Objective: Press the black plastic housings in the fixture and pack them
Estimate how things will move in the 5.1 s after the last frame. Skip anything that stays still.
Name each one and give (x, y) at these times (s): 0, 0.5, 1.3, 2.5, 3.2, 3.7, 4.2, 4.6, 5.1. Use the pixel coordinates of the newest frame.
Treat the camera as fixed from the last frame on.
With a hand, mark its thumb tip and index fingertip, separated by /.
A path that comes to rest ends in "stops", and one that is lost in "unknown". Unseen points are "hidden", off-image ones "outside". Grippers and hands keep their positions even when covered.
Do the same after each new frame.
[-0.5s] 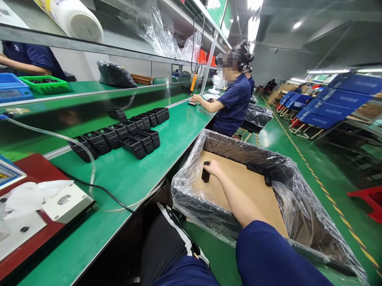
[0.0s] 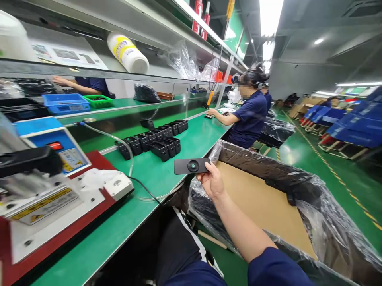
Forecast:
black plastic housing: (29, 163) (29, 163) (29, 163) (13, 161) (26, 167) (29, 167) (5, 150) (49, 212) (77, 263)
black cover plate with round hole: (192, 166) (133, 199) (63, 272) outside outside outside outside outside outside
right hand: (204, 163)/(202, 165) (150, 183)/(147, 191) (92, 254)/(90, 239) outside (23, 131)/outside (27, 133)/(6, 136) (3, 117)/outside outside/(4, 185) (41, 249)/(55, 239)

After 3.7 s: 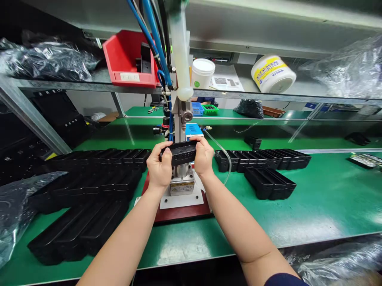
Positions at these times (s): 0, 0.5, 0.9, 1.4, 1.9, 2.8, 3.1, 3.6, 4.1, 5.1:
black plastic housing: (180, 156) (180, 145) (189, 204) (189, 263) outside outside (211, 275) (212, 273) (210, 269) (195, 270)
black cover plate with round hole: (180, 151) (182, 145) (204, 246) outside hidden hidden hidden hidden hidden hidden
left hand: (166, 149)/(172, 144) (167, 149)/(168, 140) (194, 261)/(187, 250) outside unknown
right hand: (198, 143)/(189, 141) (203, 136)/(189, 131) (218, 227)/(210, 201) outside/(220, 274) unknown

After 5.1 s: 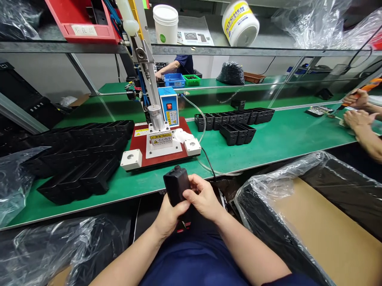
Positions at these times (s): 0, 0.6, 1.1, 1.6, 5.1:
black plastic housing: (178, 189) (184, 183) (231, 142) (223, 141) hidden
black cover plate with round hole: hidden (184, 179) (232, 138) (222, 137) hidden
left hand: (189, 198)/(189, 187) (176, 181)/(189, 175) (191, 194)/(194, 188) (185, 194)/(185, 194) (86, 250)/(84, 252)
right hand: (183, 194)/(182, 185) (188, 196)/(193, 176) (228, 146)/(237, 142) (221, 143)/(227, 146) unknown

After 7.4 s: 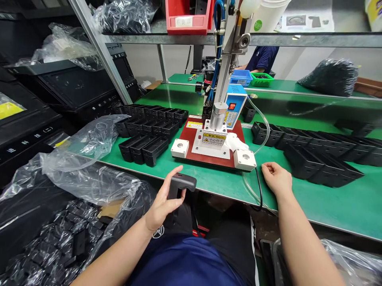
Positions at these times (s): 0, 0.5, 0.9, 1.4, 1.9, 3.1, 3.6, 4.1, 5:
black plastic housing: (181, 185) (185, 190) (195, 177) (227, 112) (225, 106) (225, 108) (217, 108) (226, 105) (222, 104)
left hand: (183, 198)/(181, 168) (189, 203)/(183, 174) (196, 187)/(201, 168) (231, 121)/(239, 101) (233, 113)/(236, 98) (229, 125)/(233, 99) (218, 117)/(216, 99) (228, 105)/(225, 98) (223, 106)/(219, 97)

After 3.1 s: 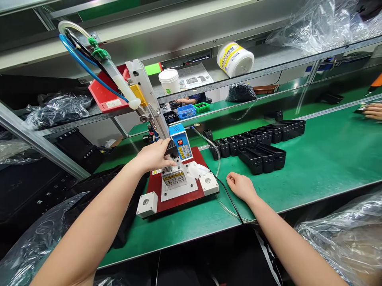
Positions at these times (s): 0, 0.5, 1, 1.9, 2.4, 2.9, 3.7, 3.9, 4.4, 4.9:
black plastic housing: (169, 149) (161, 153) (167, 148) (165, 148) (171, 148) (167, 149) stops
left hand: (177, 163)/(172, 141) (162, 163)/(158, 146) (163, 151)/(164, 143) (161, 153)/(160, 144) (169, 158)/(166, 143) (162, 156)/(161, 145) (59, 256)/(54, 249) outside (58, 241)/(49, 248) (48, 263)/(42, 248)
right hand: (230, 179)/(228, 182) (230, 179)/(229, 181) (230, 178)/(229, 181) (229, 178)/(229, 181) (229, 178)/(229, 181) (183, 140)/(183, 130) (216, 155)/(215, 152) unknown

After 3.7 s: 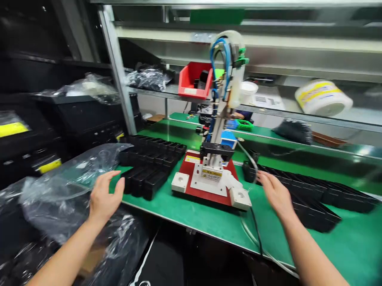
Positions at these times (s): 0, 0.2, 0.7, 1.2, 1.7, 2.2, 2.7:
left hand: (123, 181)/(120, 174) (73, 204)/(74, 205) (108, 170)/(101, 170) (116, 181)/(118, 169) (224, 147)/(225, 145) (221, 159)/(225, 147) (184, 187)/(187, 179)

